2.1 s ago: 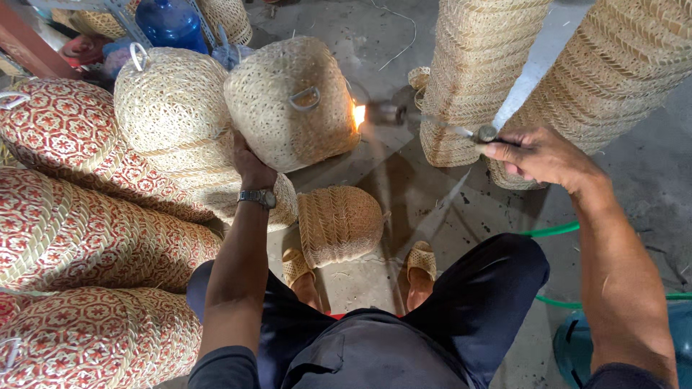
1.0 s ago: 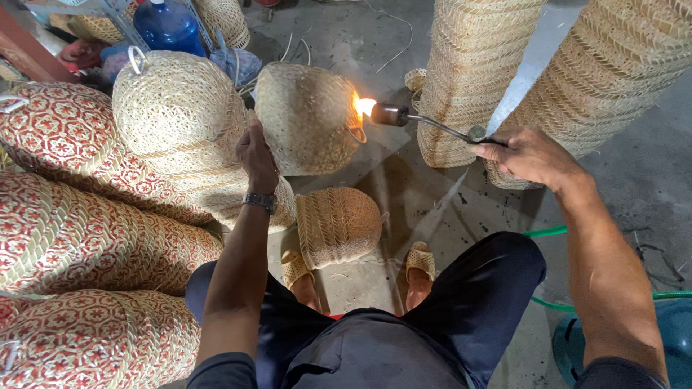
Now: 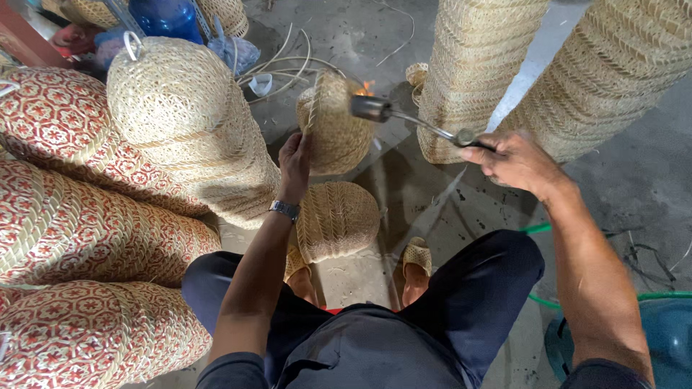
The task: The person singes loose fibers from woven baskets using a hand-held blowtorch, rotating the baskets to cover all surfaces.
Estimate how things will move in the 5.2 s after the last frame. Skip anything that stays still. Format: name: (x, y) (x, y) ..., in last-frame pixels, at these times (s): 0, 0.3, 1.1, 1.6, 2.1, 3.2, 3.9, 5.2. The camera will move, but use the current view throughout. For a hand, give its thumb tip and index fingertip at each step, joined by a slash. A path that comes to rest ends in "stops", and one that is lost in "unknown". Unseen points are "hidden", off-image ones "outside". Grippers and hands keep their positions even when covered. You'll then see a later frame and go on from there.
gas blowtorch: (426, 125) (412, 139) (431, 133) (446, 140) (473, 132) (444, 147) (433, 156) (424, 159)
woven dome basket with loop handle: (336, 125) (338, 120) (321, 107) (320, 95) (325, 92) (332, 117) (332, 124) (326, 124)
left hand: (306, 134)/(315, 138) (315, 136)/(323, 131) (309, 144)/(305, 126) (300, 141)/(296, 130) (260, 116)/(272, 112) (300, 125)/(308, 124) (303, 127)/(312, 129) (299, 139)/(302, 147)
right hand: (461, 152)/(464, 154) (450, 162)/(456, 155) (462, 168)/(473, 165) (483, 172)/(495, 181) (514, 161)/(525, 180) (471, 174)/(482, 171) (474, 185)/(480, 189) (472, 183)/(477, 189)

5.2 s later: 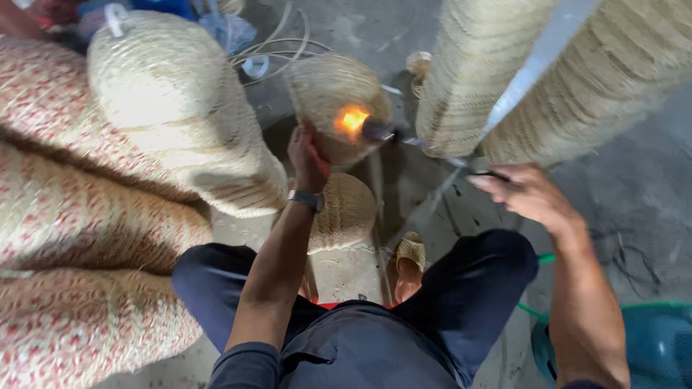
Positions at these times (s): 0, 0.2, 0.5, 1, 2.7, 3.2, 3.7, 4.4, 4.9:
gas blowtorch: (435, 152) (487, 106) (494, 80) (453, 94) (383, 101) (382, 98) (370, 117) (373, 181) (388, 188)
woven dome basket with loop handle: (337, 108) (335, 97) (193, 22) (146, 53) hidden (163, 61) stops
woven dome basket with loop handle: hidden hidden hidden hidden hidden hidden (320, 225) (334, 227) (340, 223)
short stack of nested woven baskets: (339, 212) (339, 212) (339, 212) (339, 212) (339, 212) (339, 212) (353, 211) (360, 204) (366, 195)
left hand: (305, 123)/(308, 131) (290, 113)/(299, 115) (154, 70)/(153, 58) (135, 107)/(140, 114) unknown
right hand: (483, 180)/(486, 187) (518, 156)/(518, 162) (518, 135)/(525, 160) (475, 135)/(480, 153) (407, 131)/(416, 145) (402, 130)/(408, 141) (388, 151)/(395, 154) (362, 216)/(384, 215) (377, 211)/(401, 217)

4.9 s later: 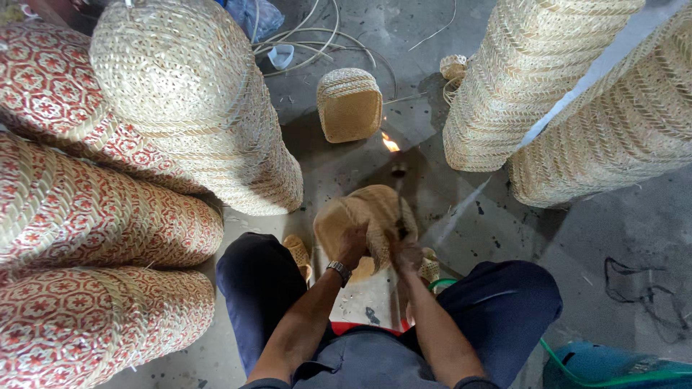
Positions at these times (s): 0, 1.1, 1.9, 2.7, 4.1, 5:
gas blowtorch: (401, 202) (483, 176) (504, 139) (493, 98) (495, 113) (444, 125)
woven dome basket with loop handle: (348, 238) (315, 80) (341, 93) (367, 104) (380, 136) (397, 217)
short stack of nested woven baskets: (378, 214) (344, 243) stops
left hand: (366, 219)/(370, 236) (341, 160)/(345, 154) (348, 177)/(349, 170) (360, 187)/(358, 182) (403, 212)/(405, 203) (340, 204)/(345, 200)
right hand: (388, 227)/(413, 233) (516, 231)/(542, 227) (532, 197)/(552, 192) (522, 156)/(546, 164) (451, 180)/(462, 199) (458, 191)/(471, 179)

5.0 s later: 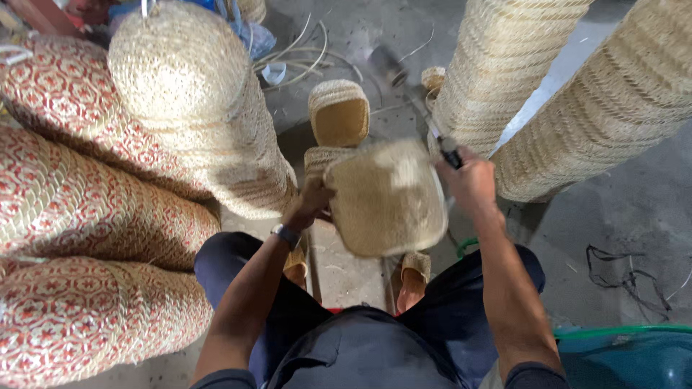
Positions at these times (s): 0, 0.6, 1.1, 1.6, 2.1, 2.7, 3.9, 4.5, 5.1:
gas blowtorch: (419, 108) (373, 167) (372, 158) (392, 170) (384, 146) (412, 155) (445, 125) (436, 125) (409, 143)
woven dome basket with loop handle: (386, 198) (353, 123) (334, 105) (316, 94) (333, 94) (307, 82) (331, 98) (341, 125) (367, 134)
left hand: (335, 187)/(339, 185) (312, 164)/(312, 153) (305, 158)/(294, 143) (304, 149)/(277, 134) (309, 149)/(281, 143) (292, 136)/(275, 130) (289, 129)/(285, 120) (296, 132)/(296, 131) (318, 136)/(322, 137)
right hand: (435, 163)/(446, 154) (396, 195)/(412, 195) (398, 188)/(417, 187) (426, 201)/(444, 202) (408, 183)/(424, 187) (434, 196)/(446, 195) (464, 162)/(482, 168) (456, 160)/(474, 164) (428, 174)/(440, 168)

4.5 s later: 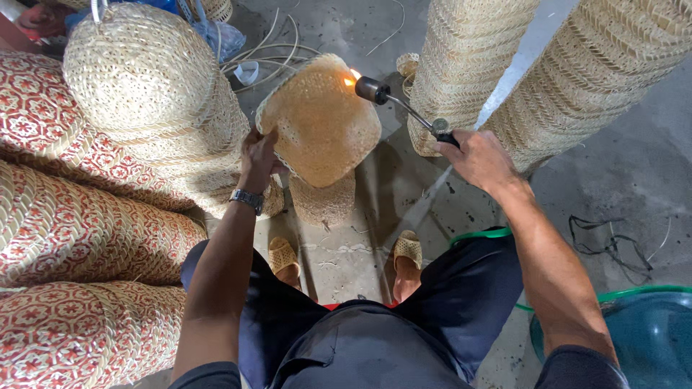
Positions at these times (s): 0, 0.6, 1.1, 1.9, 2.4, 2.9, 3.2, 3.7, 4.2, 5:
gas blowtorch: (412, 111) (388, 132) (380, 147) (370, 130) (476, 100) (457, 108) (415, 144) (394, 142) (425, 117) (436, 111)
woven dome basket with loop handle: (319, 119) (346, 126) (341, 113) (348, 119) (340, 164) (344, 166) (329, 131) (312, 136) (298, 134) (280, 119)
left hand: (274, 129)/(274, 129) (297, 133)/(301, 133) (294, 131)/(296, 122) (298, 140)/(301, 137) (322, 144)/(327, 133) (339, 144)/(334, 134) (310, 146)/(310, 132) (267, 138)/(272, 136) (226, 139)/(233, 142) (211, 145)/(228, 132)
right hand: (435, 144)/(452, 147) (408, 161)/(420, 154) (399, 174)/(422, 173) (400, 171)/(407, 163) (480, 157)/(483, 173) (468, 161)/(473, 175) (443, 181)/(451, 194) (437, 173)/(443, 175) (471, 151)/(480, 166) (479, 145)/(491, 162)

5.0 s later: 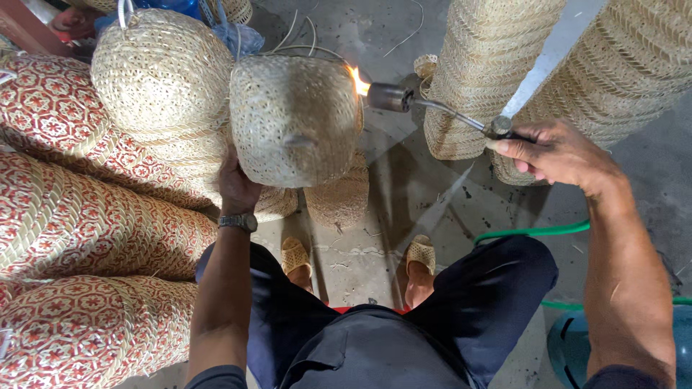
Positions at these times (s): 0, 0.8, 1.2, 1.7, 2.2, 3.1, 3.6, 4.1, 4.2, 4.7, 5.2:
gas blowtorch: (452, 112) (435, 136) (436, 120) (424, 145) (416, 109) (408, 138) (438, 147) (464, 127) (470, 121) (453, 136) (492, 76)
woven dome basket with loop handle: (295, 120) (295, 103) (303, 110) (302, 112) (325, 127) (319, 117) (321, 102) (325, 89) (330, 97) (328, 105) (296, 44)
left hand: (228, 146)/(245, 133) (247, 138)/(247, 126) (244, 138)/(251, 138) (253, 141)/(259, 147) (288, 152)/(295, 154) (297, 142)/(300, 135) (304, 146)/(300, 129) (266, 130)/(274, 120) (262, 130)/(271, 120) (280, 128)/(288, 125) (245, 93)/(238, 76)
right hand: (495, 147)/(508, 164) (482, 163)/(484, 165) (480, 156)/(485, 165) (471, 174)/(464, 162) (455, 138)/(470, 149) (450, 174)/(452, 162) (468, 177)/(469, 168) (502, 156)/(518, 174) (513, 151)/(529, 170) (494, 162)/(505, 169) (513, 148)/(515, 164)

